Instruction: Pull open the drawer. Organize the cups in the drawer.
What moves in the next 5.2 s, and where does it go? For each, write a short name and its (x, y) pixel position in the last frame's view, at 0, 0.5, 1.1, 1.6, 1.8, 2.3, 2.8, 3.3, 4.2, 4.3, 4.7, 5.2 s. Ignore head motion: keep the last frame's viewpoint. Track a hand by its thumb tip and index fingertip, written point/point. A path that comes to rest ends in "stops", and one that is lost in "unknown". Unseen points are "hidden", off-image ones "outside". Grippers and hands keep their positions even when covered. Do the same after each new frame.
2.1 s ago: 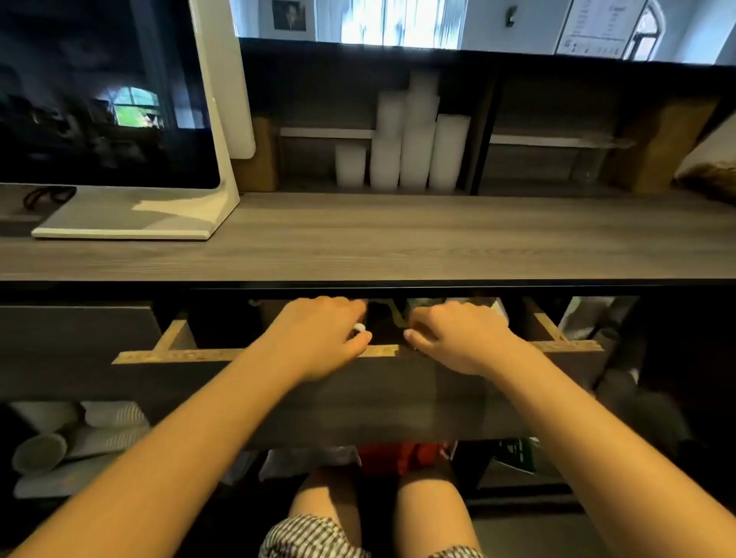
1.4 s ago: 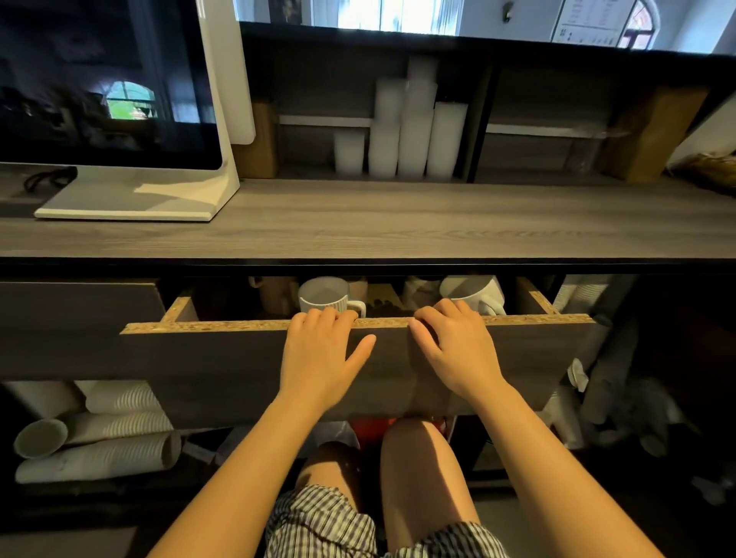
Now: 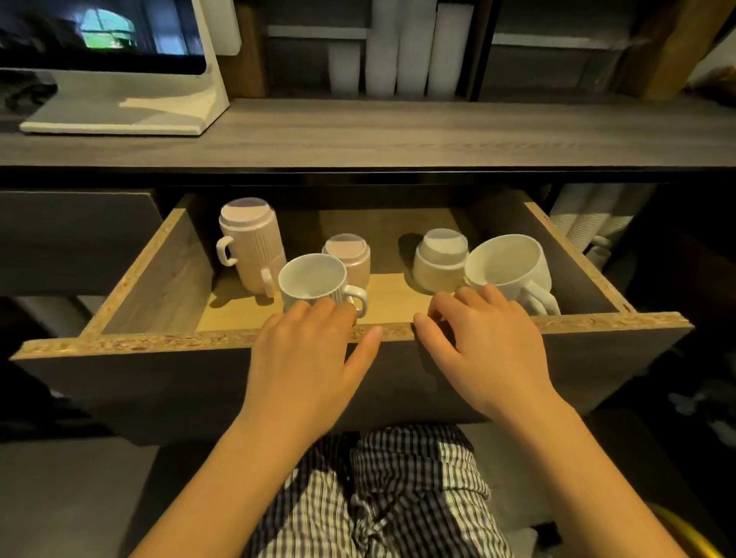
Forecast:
pink ribbed mug: (250, 230) (250, 230) (250, 230) (250, 230) (250, 230) (228, 207) (225, 207) (267, 186) (385, 217) (387, 218) (385, 228) (381, 251)
left hand: (377, 331)/(348, 345) (385, 303)/(357, 321) (329, 210)/(309, 206) (274, 187)/(255, 174) (258, 206)/(234, 190) (238, 245)/(235, 222) (237, 237)/(234, 219) (285, 220)/(279, 199) (361, 264)/(368, 225) (356, 271)/(364, 234) (348, 271)/(351, 240) (345, 267)/(348, 239)
right hand: (416, 309)/(430, 324) (399, 295)/(416, 301) (341, 212)/(357, 215) (314, 217)/(325, 217) (289, 225)/(295, 217) (249, 240)/(244, 192) (241, 243)/(236, 193) (290, 232)/(277, 177) (396, 243)/(374, 199) (397, 244)/(376, 201) (395, 252)/(373, 212) (394, 276)/(366, 240)

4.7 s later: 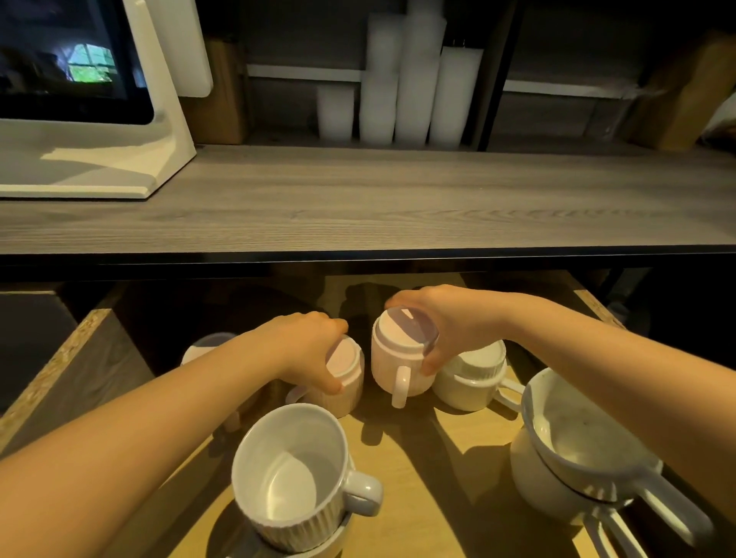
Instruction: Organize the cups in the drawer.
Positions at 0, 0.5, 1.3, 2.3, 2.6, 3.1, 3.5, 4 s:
pink ribbed mug: (404, 352) (395, 376) (387, 396) stops
pink ribbed mug: (215, 362) (215, 362) (180, 392) (77, 384) (51, 382) (70, 414) (125, 390) (112, 399)
left hand: (345, 386)/(348, 335) (342, 383)/(344, 335) (244, 372)/(239, 321) (241, 356)/(238, 297) (243, 339)/(236, 289) (224, 383)/(239, 334) (208, 386)/(212, 343) (189, 386)/(204, 342)
right hand: (412, 366)/(378, 304) (409, 395)/(369, 337) (301, 353)/(284, 322) (267, 370)/(254, 295) (258, 378)/(249, 318) (248, 372)/(243, 311) (208, 380)/(217, 319) (191, 396)/(202, 339)

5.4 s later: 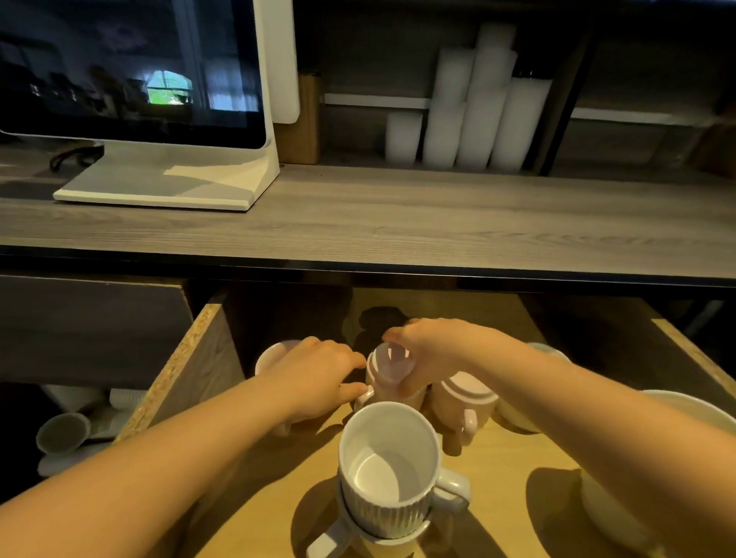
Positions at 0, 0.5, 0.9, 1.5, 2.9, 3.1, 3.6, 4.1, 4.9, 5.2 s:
pink ribbed mug: (465, 400) (465, 400) (465, 400) (465, 400) (465, 400) (465, 400) (465, 400) (469, 393) (471, 359) (480, 343)
pink ribbed mug: (282, 374) (282, 374) (282, 374) (282, 374) (293, 378) (290, 372) (295, 373) (288, 356) stops
pink ribbed mug: (396, 374) (396, 373) (400, 345) (395, 336) (374, 370) (370, 367) (378, 381) stops
left hand: (375, 377)/(376, 356) (370, 380)/(378, 352) (370, 351)/(368, 346) (364, 327)/(366, 319) (305, 386)/(310, 333) (304, 378)/(307, 326) (307, 375)/(308, 321) (413, 355)/(411, 334) (446, 399)/(447, 333) (450, 377)/(445, 318)
right hand: (391, 394)/(379, 343) (387, 390)/(377, 333) (401, 372)/(397, 295) (392, 360)/(400, 293) (382, 393)/(368, 341) (379, 392)/(364, 338) (394, 380)/(377, 327) (448, 381)/(445, 348) (472, 366)/(456, 313) (497, 354)/(464, 309)

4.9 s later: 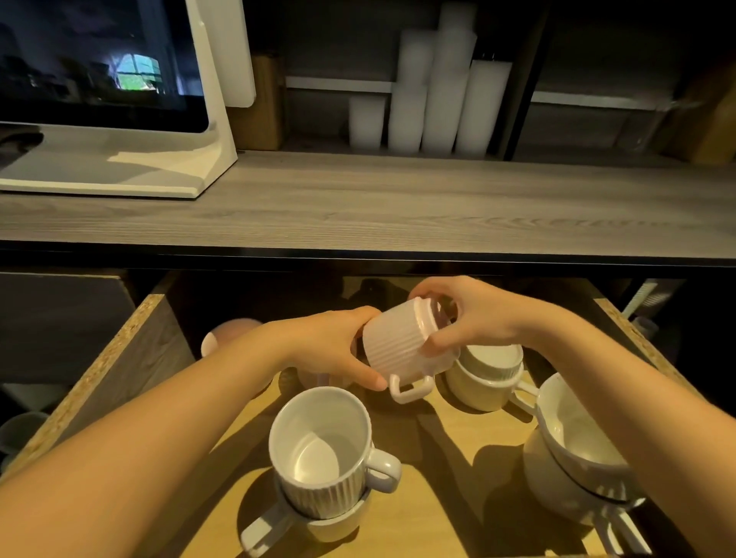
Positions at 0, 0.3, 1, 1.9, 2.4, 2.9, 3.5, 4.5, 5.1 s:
pink ribbed mug: (407, 342) (411, 325) (398, 345) (402, 354) (404, 361) stops
pink ribbed mug: (324, 373) (324, 373) (324, 373) (329, 356) (329, 357) (327, 365) stops
wide white mug: (485, 375) (485, 375) (485, 375) (485, 375) (485, 375) (488, 369) (484, 367) (436, 284) (342, 303)
left hand: (391, 382)/(397, 318) (393, 360)/(391, 303) (409, 366)/(398, 295) (337, 365)/(339, 316) (352, 349)/(351, 306) (432, 352)/(436, 316) (426, 361)/(431, 322) (425, 341)/(400, 231) (367, 342)/(358, 224)
right hand: (412, 348)/(402, 297) (432, 335)/(406, 293) (408, 325)/(411, 342) (424, 341)/(423, 342) (438, 321)/(438, 318) (474, 356)/(467, 322) (471, 374)/(462, 327) (451, 271)/(428, 220) (374, 270)/(365, 274)

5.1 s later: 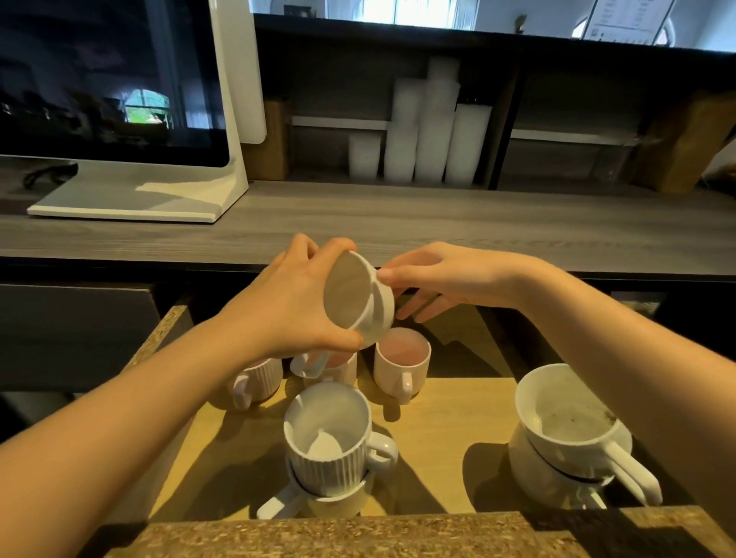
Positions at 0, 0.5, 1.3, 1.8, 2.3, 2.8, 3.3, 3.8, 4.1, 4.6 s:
white ribbed mug: (329, 437) (329, 437) (329, 437) (329, 437) (329, 435) (332, 428) (420, 331) (475, 331) (475, 342) (480, 359)
wide white mug: (348, 303) (259, 332) (220, 456) (207, 462) (205, 468) stops
left hand: (368, 339)/(360, 242) (294, 352)/(257, 276) (254, 463)/(227, 395) (258, 455)/(235, 397) (319, 446)/(328, 385) (319, 442)/(327, 389) (411, 317)/(416, 288) (447, 341)/(451, 304) (420, 373)/(421, 324) (422, 371)/(418, 332)
right hand: (374, 278)/(366, 284) (282, 301)/(282, 320) (246, 412)/(250, 419) (268, 383)/(267, 380) (342, 440)/(307, 371) (339, 457)/(308, 374) (422, 347)/(415, 289) (460, 340)/(473, 299) (461, 354)/(474, 313) (459, 365)/(477, 345)

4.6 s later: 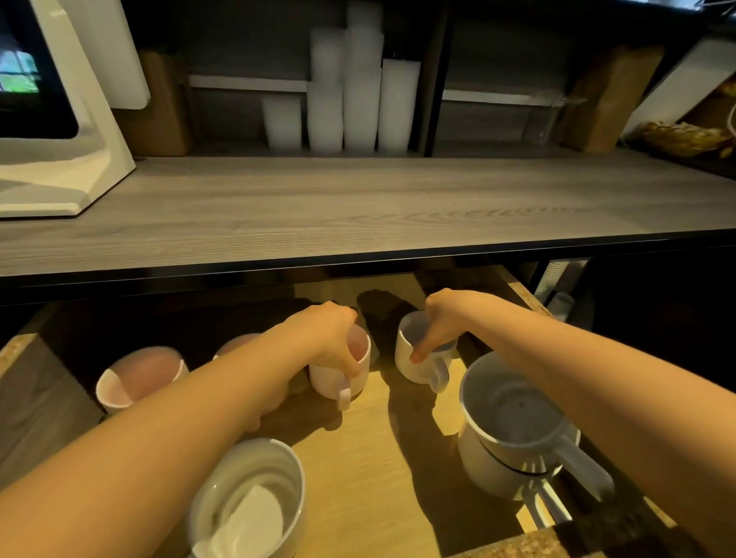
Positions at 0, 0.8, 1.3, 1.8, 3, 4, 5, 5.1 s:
wide white mug: (519, 412) (519, 412) (519, 412) (519, 412) (537, 438) (555, 411) (360, 475) (363, 476)
left hand: (362, 370)/(356, 325) (350, 361)/(346, 318) (221, 493)/(249, 434) (193, 531)/(225, 473) (438, 447)/(426, 397) (546, 449)/(510, 350) (348, 502)/(376, 377) (351, 507)/(379, 388)
right hand: (403, 357)/(421, 330) (381, 346)/(380, 312) (276, 499)/(281, 439) (230, 557)/(234, 453) (461, 382)/(433, 349) (545, 353)/(558, 374) (382, 426)/(388, 429) (384, 433)/(388, 432)

